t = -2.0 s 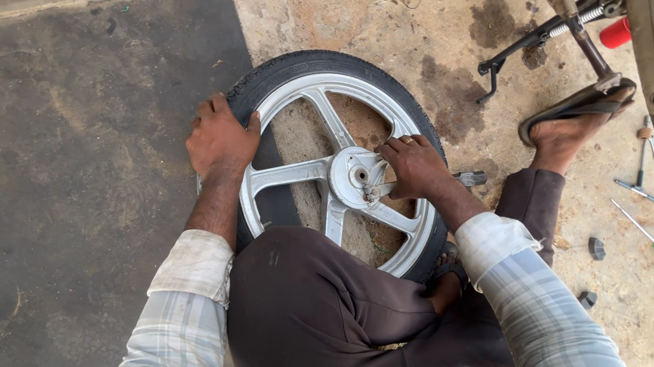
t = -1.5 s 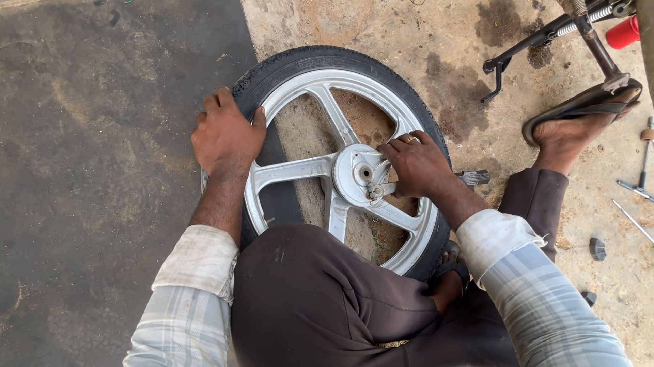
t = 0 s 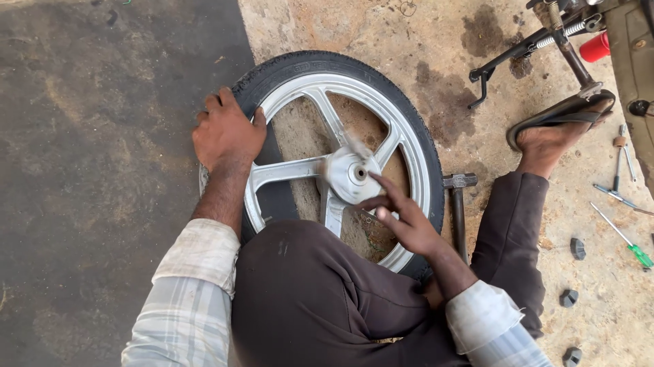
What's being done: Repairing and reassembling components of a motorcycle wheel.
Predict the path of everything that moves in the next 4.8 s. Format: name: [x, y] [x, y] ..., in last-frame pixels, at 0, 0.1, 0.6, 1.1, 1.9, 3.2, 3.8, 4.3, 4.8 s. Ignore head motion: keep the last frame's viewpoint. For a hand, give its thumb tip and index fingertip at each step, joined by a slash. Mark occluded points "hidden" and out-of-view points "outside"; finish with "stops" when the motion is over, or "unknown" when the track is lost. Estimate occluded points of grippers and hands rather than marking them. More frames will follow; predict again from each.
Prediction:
round silver brake plate with lever: [354, 174] [357, 176] [359, 178] [346, 176] [356, 175] [355, 175] [355, 174] [393, 178] [382, 180]
right hand: [375, 209]/[371, 174] [370, 204]/[373, 175] [371, 171]/[376, 145] [383, 179]/[371, 181] [393, 190]/[386, 185] [381, 179]/[389, 165] [383, 188]/[383, 182] [369, 178]/[381, 160] [378, 187]/[379, 184]

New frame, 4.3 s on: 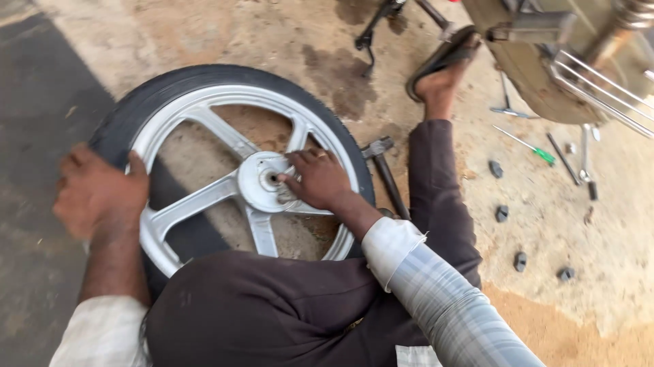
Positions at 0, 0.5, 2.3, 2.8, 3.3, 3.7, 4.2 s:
motorcycle wheel with silver spokes and black tyre: [245, 181] [248, 190] [180, 172] [180, 172] [215, 232] [242, 206] [235, 149]
round silver brake plate with lever: [268, 181] [246, 191] hidden [460, 350] [460, 350] [479, 276] [542, 222]
left hand: [138, 160]/[84, 160] [136, 160]/[84, 158] [228, 135]/[214, 126] unknown
right hand: [281, 178]/[291, 156] [292, 184]/[294, 180] [241, 259]/[233, 244] [398, 283]/[396, 267] [428, 295]/[424, 278] [427, 284]/[457, 246] [432, 214]/[485, 178]

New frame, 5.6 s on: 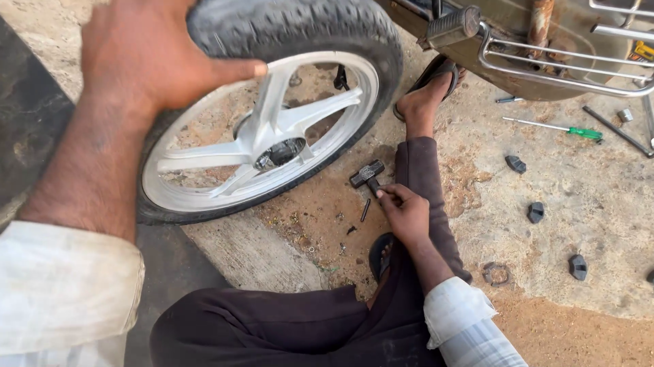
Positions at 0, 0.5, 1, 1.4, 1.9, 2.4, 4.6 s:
motorcycle wheel with silver spokes and black tyre: [261, 117] [243, 121] [226, 125] [273, 119] [285, 116] [290, 116] [273, 119]
black rubber damper block: [578, 267] [578, 267] [564, 254] [374, 188] [300, 177] [306, 175] [288, 166]
right hand: [382, 195]/[384, 190] [441, 200]/[440, 194] [542, 250]/[552, 242] [375, 191]/[378, 175] [306, 182]/[308, 170] [304, 175]/[307, 162] [277, 173]/[294, 159]

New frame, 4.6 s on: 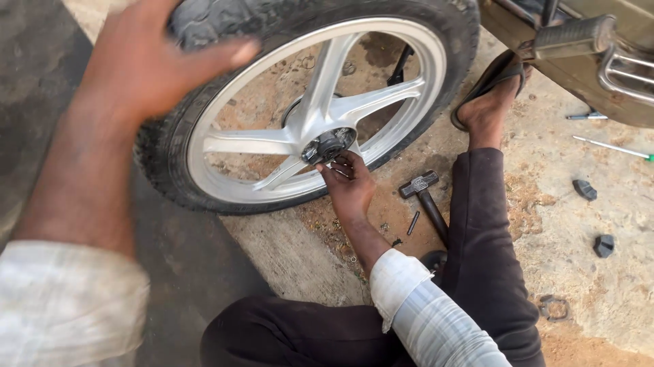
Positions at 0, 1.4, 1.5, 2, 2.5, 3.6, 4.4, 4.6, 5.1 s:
motorcycle wheel with silver spokes and black tyre: [315, 107] [302, 116] [298, 119] [304, 124] [302, 123] [305, 124] [309, 125] [307, 123] [265, 115]
black rubber damper block: [329, 158] [354, 171] [354, 177] [326, 174] [323, 174] [330, 174] [332, 173] [329, 174] hidden
black rubber damper block: [604, 246] [604, 246] [604, 246] [604, 246] [604, 246] [604, 246] [604, 246] [604, 246] [577, 215]
left hand: [227, 71]/[185, 7] [210, 92]/[158, 72] [206, 88]/[154, 71] [201, 92]/[146, 75] [200, 89]/[150, 75] [206, 89]/[154, 77] [205, 88]/[155, 75] [203, 87]/[133, 64] [459, 58]/[482, 35]
right hand: [321, 166]/[338, 152] [348, 180]/[359, 169] [345, 182]/[356, 166] [314, 187]/[339, 172] [308, 184]/[340, 172] [323, 187]/[345, 172] [325, 184]/[345, 174] [345, 181]/[360, 170] [539, 207]/[566, 194]

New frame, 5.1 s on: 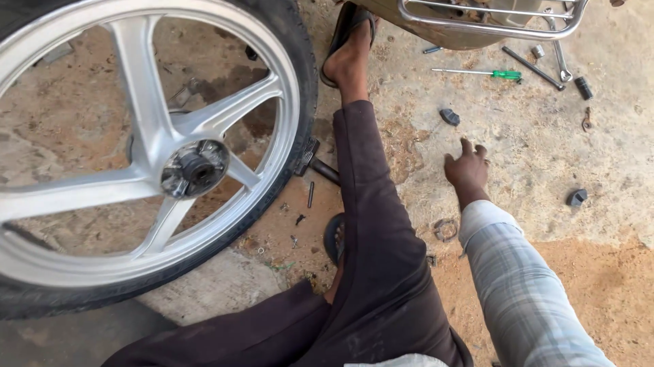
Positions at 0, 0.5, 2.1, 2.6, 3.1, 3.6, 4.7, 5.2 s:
motorcycle wheel with silver spokes and black tyre: [143, 143] [143, 156] [172, 141] [132, 166] [123, 171] [127, 169] [134, 164] [127, 170]
black rubber damper block: [471, 158] hidden hidden [398, 220] stops
black rubber damper block: [450, 117] [450, 109] [412, 172] [388, 210] stops
black rubber damper block: [576, 198] [576, 198] [409, 175] [232, 231] [237, 213] [204, 189] [204, 179] [193, 182]
left hand: [333, 33]/[346, 6] [330, 34]/[343, 8] [8, 138]/[35, 142] outside outside outside outside outside
right hand: [443, 157]/[461, 139] [451, 133]/[445, 114] [391, 178]/[396, 165] [258, 223]/[252, 203] [260, 199]/[264, 189] [238, 183]/[242, 179] [244, 168]/[249, 163] [236, 172]/[238, 164]

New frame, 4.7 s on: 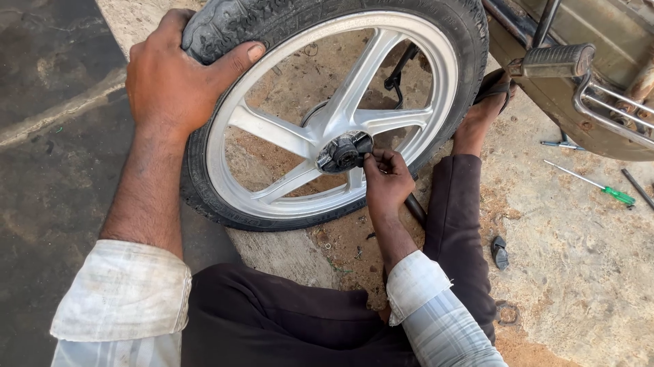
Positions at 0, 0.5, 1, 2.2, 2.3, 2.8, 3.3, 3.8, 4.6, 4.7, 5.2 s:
motorcycle wheel with silver spokes and black tyre: [332, 112] [327, 115] [333, 113] [338, 113] [335, 114] [330, 114] [336, 111] [334, 111] [314, 125] [313, 122] [323, 116]
black rubber damper block: [498, 245] [498, 245] [498, 245] [498, 245] [498, 245] [498, 245] [498, 245] [498, 245] [494, 241] [493, 246] [429, 195]
black rubber damper block: [363, 149] [358, 147] [361, 145] [365, 146] [363, 148] [363, 163] [364, 144] [362, 144] [361, 147] [361, 142] [356, 146]
left hand: [254, 59]/[200, 26] [252, 59]/[195, 14] [255, 57]/[195, 14] [252, 63]/[197, 20] [254, 59]/[197, 15] [259, 62]/[200, 27] [257, 59]/[197, 16] [255, 59]/[196, 17] [239, 58]/[245, 60] [240, 55]/[250, 58] [259, 62]/[194, 16]
right hand: [370, 156]/[375, 154] [365, 157]/[371, 151] [368, 155]/[373, 147] [369, 157]/[376, 152] [370, 158]/[376, 152] [373, 166]/[379, 159] [372, 151]/[376, 146] [360, 163]/[366, 150] [480, 236]/[495, 228] [481, 252]/[501, 245] [440, 198]/[437, 184]

